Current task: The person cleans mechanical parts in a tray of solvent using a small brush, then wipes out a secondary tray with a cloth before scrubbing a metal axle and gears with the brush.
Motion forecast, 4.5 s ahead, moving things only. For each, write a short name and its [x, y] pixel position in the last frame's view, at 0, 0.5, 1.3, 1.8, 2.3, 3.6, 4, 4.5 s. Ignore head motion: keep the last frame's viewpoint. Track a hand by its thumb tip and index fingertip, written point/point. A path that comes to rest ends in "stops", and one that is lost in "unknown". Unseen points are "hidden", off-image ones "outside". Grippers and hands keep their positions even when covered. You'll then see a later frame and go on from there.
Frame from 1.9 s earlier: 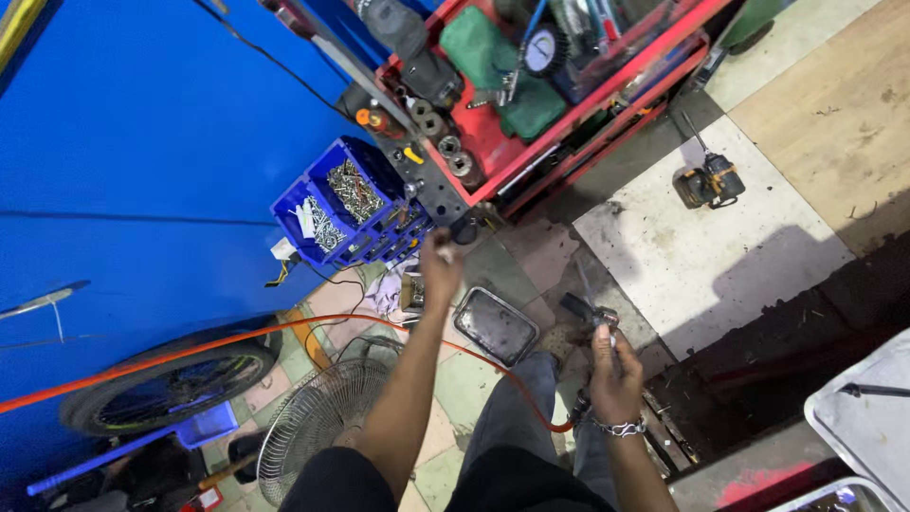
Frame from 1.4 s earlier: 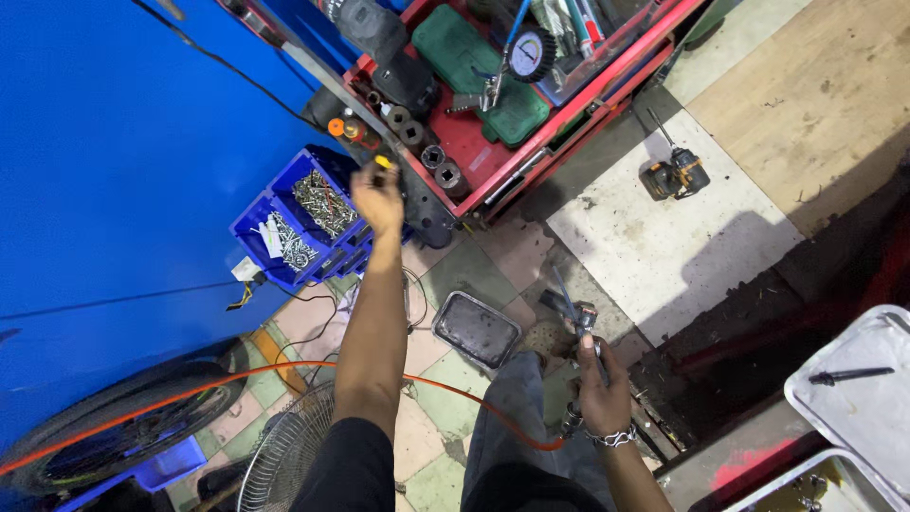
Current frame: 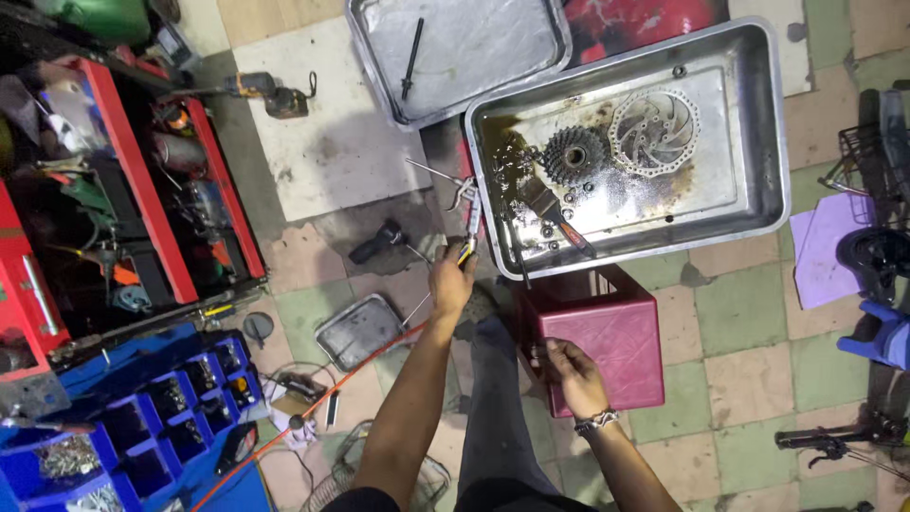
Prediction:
air blow gun with orange hose: [472, 210] [480, 233] stops
yellow-handled screwdriver: [455, 267] [505, 264] [682, 216] [712, 214] [692, 224] [649, 275] stops
black metal axle: [515, 250] [515, 250] [499, 227] [552, 238] [566, 249] [600, 237] stops
left hand: [474, 259]/[461, 244] [503, 248]/[496, 246] [508, 252]/[497, 258] [556, 257]/[546, 250] [584, 248]/[574, 234] [607, 244]/[608, 229] stops
right hand: [554, 344]/[542, 343] [571, 321]/[563, 304] [611, 248]/[608, 243] [631, 229]/[630, 221] [632, 230]/[638, 225] [622, 245]/[631, 241] [627, 251]/[632, 245] [628, 252]/[631, 244]

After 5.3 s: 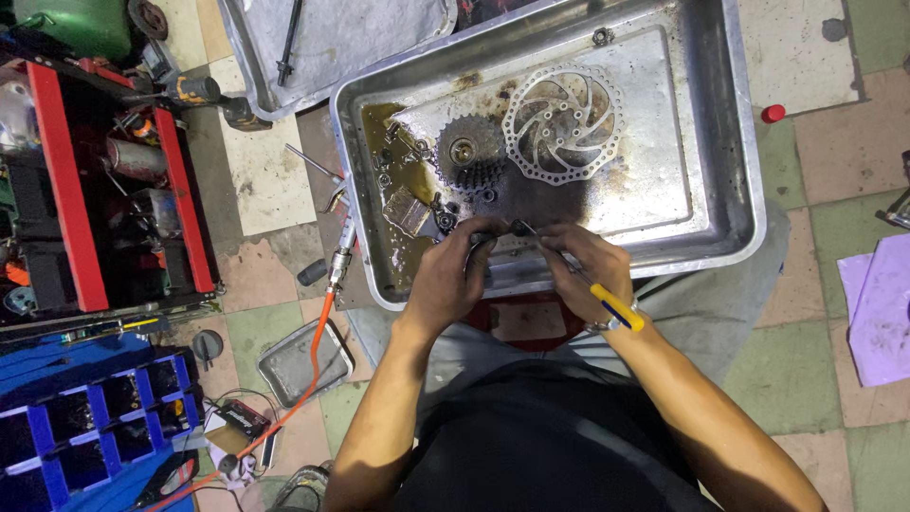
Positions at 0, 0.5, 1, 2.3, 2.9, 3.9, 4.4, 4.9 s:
yellow-handled screwdriver: [586, 280] [583, 281] [591, 274] [586, 278] [586, 242] [471, 288] [440, 285] hidden
black metal axle: [493, 232] [489, 232] [490, 236] [501, 241] [496, 240] [346, 275] [345, 281] [363, 284]
left hand: [491, 240]/[491, 221] [480, 231]/[471, 222] [488, 239]/[481, 229] [523, 235]/[503, 233] [515, 222]/[484, 240] [300, 286]/[341, 308] [309, 300]/[347, 313] [331, 300]/[365, 312]
right hand: [547, 250]/[549, 240] [541, 250]/[544, 242] [542, 243]/[549, 236] [542, 249]/[550, 244] [534, 236]/[546, 234] [434, 282]/[423, 264] [421, 281]/[407, 254] [440, 326]/[448, 291]

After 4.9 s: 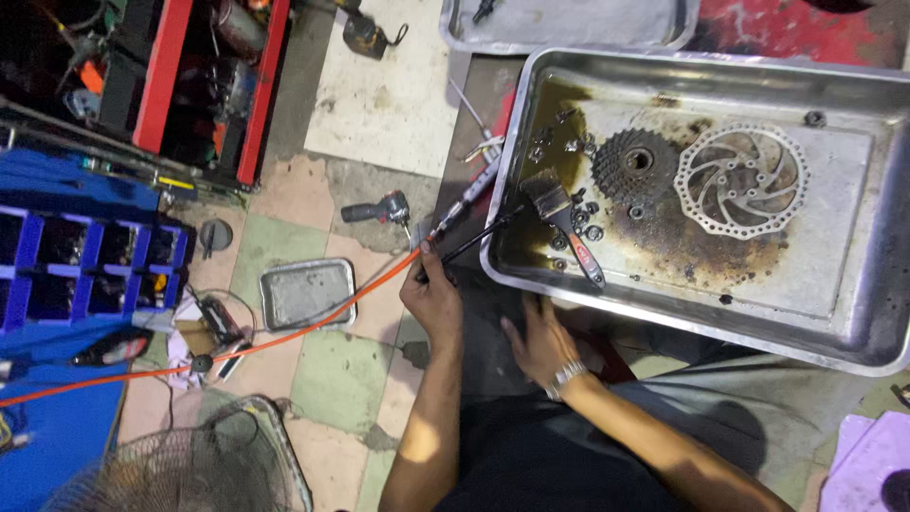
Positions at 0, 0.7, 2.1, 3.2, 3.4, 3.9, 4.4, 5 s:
yellow-handled screwdriver: hidden hidden [505, 274] [511, 401] [501, 405] [436, 418] [501, 426] [545, 406]
black metal axle: [466, 245] [465, 267] hidden [468, 262] stops
red plastic stool: [604, 358] [604, 358] [604, 358] [604, 358] outside outside [559, 444] [554, 396]
left hand: [423, 246]/[445, 272] [430, 281]/[421, 285] [491, 283]/[486, 272] [514, 414]/[520, 398] [508, 421]/[509, 407] [450, 424]/[443, 413] [517, 425]/[506, 408] [546, 447]/[557, 427]
right hand: [503, 317]/[521, 286] [518, 372]/[520, 369] [495, 320]/[506, 320] [441, 454]/[453, 451] [433, 475]/[448, 473] outside [502, 430]/[515, 399] [553, 393]/[542, 412]

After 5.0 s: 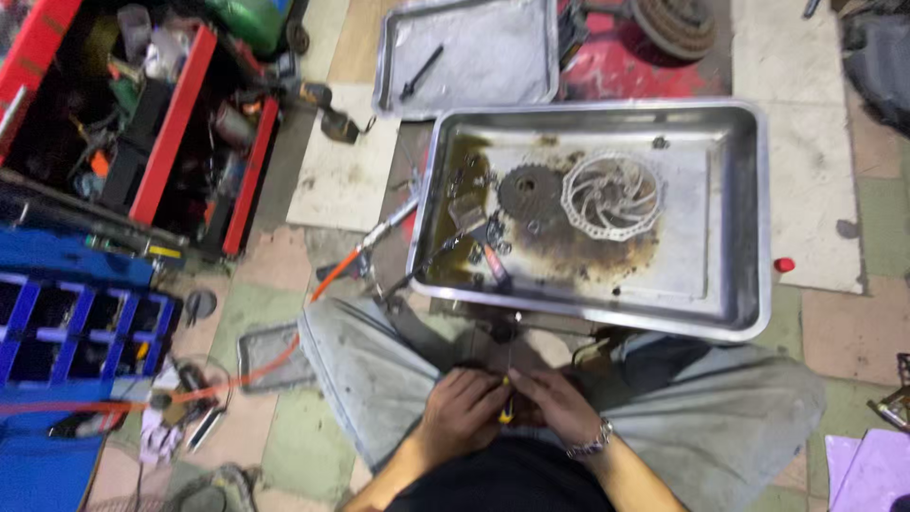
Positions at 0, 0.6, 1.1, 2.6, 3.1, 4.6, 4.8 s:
yellow-handled screwdriver: [508, 387] [587, 265] [602, 259] stops
black metal axle: [434, 257] [434, 257] [433, 259] [418, 222] [422, 221] [421, 214] [418, 213]
brush with black and red handle: [482, 242] [482, 242] [483, 232] [465, 219] [463, 219] [460, 229] [467, 225]
left hand: [500, 415]/[508, 383] [406, 287]/[375, 267] [422, 285]/[417, 280] [439, 232]/[434, 215] [447, 218]/[431, 212] [446, 209]/[419, 207] [440, 210]/[414, 216]
right hand: [516, 375]/[507, 401] [604, 297]/[609, 298] [501, 266]/[528, 256] [468, 235]/[471, 225] stops

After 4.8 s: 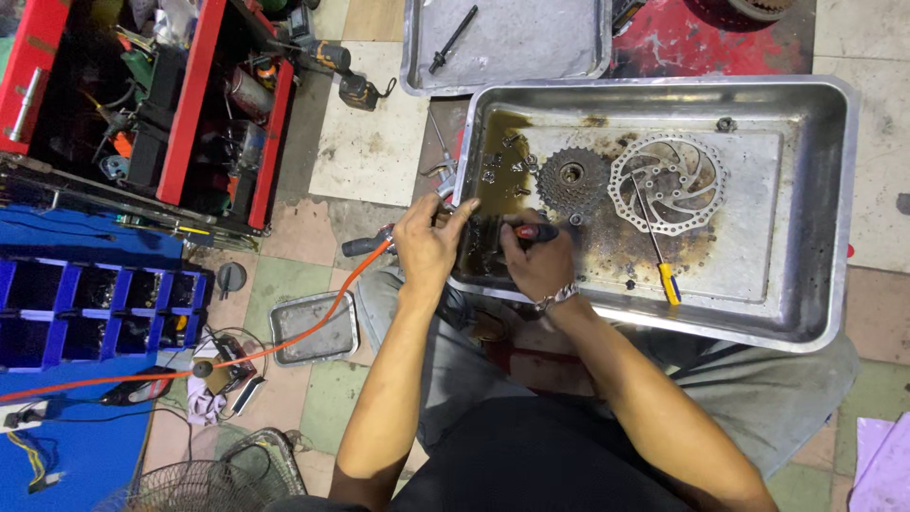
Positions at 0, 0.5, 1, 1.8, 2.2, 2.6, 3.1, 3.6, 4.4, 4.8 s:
black metal axle: [458, 215] [466, 217] [445, 220] [433, 220] [446, 245] [449, 254] [449, 259] [449, 249] stops
brush with black and red handle: [520, 232] [496, 176] [519, 210] [494, 208] [519, 219] [507, 239] [504, 232] [519, 204] [531, 220] [538, 218]
left hand: [473, 202]/[444, 209] [470, 211]/[458, 200] [420, 213]/[418, 200] [426, 207]/[414, 225] [418, 254]/[411, 258] [435, 257]/[433, 275] [432, 248]/[444, 285] [431, 268]/[434, 290] [421, 261]/[418, 257] [419, 264]/[413, 256]
right hand: [504, 227]/[508, 224] [486, 192]/[496, 195] [497, 208]/[501, 210] [479, 206]/[480, 203] [506, 216]/[508, 210] [489, 242]/[485, 232] [482, 237]/[482, 232] [502, 204]/[501, 195] [515, 225]/[511, 209] [520, 221]/[516, 204]

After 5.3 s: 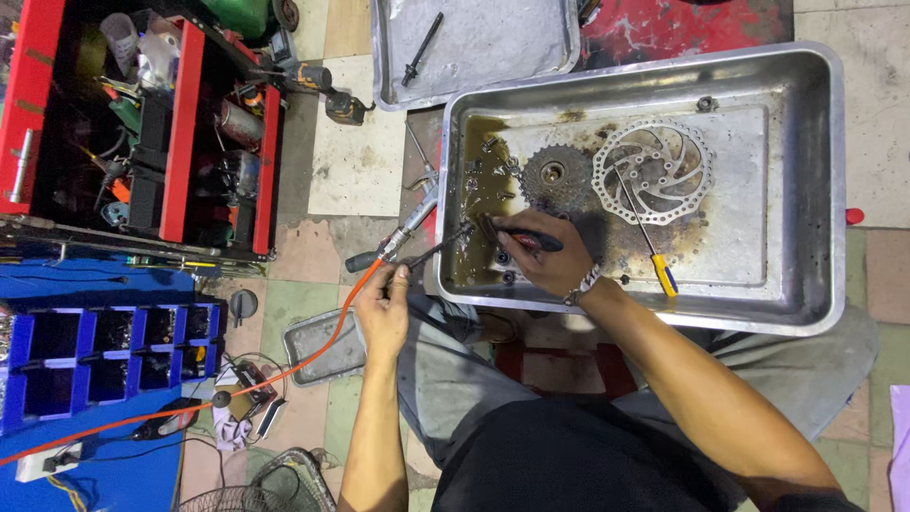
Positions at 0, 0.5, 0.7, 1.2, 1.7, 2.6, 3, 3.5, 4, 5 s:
air blow gun with orange hose: [424, 208] [424, 208] [424, 208] [424, 208] [424, 208] [424, 208] [424, 208] [439, 247] [467, 282] [455, 283]
black metal axle: [435, 250] [435, 252] [438, 251] [447, 250] [433, 242] [431, 216] [413, 246] [371, 313] [361, 249] [381, 219]
brush with black and red handle: [520, 235] [520, 240] [518, 236] [508, 255] [521, 264] [553, 247] stops
left hand: [404, 269]/[403, 266] [397, 268]/[411, 287] [401, 272]/[415, 288] [420, 265]/[418, 271] [404, 264]/[404, 275] [393, 234]/[407, 248] [374, 277]/[394, 286] [363, 342]/[385, 333] [382, 274]/[393, 265] [406, 272]/[409, 261]
right hand: [502, 237]/[497, 223] [504, 242]/[498, 224] [505, 240]/[498, 220] [492, 257]/[484, 238] [518, 261]/[504, 244] [497, 267]/[485, 242] [427, 265]/[427, 265] [435, 239]/[425, 252] [459, 274]/[489, 296] [435, 260]/[451, 292]

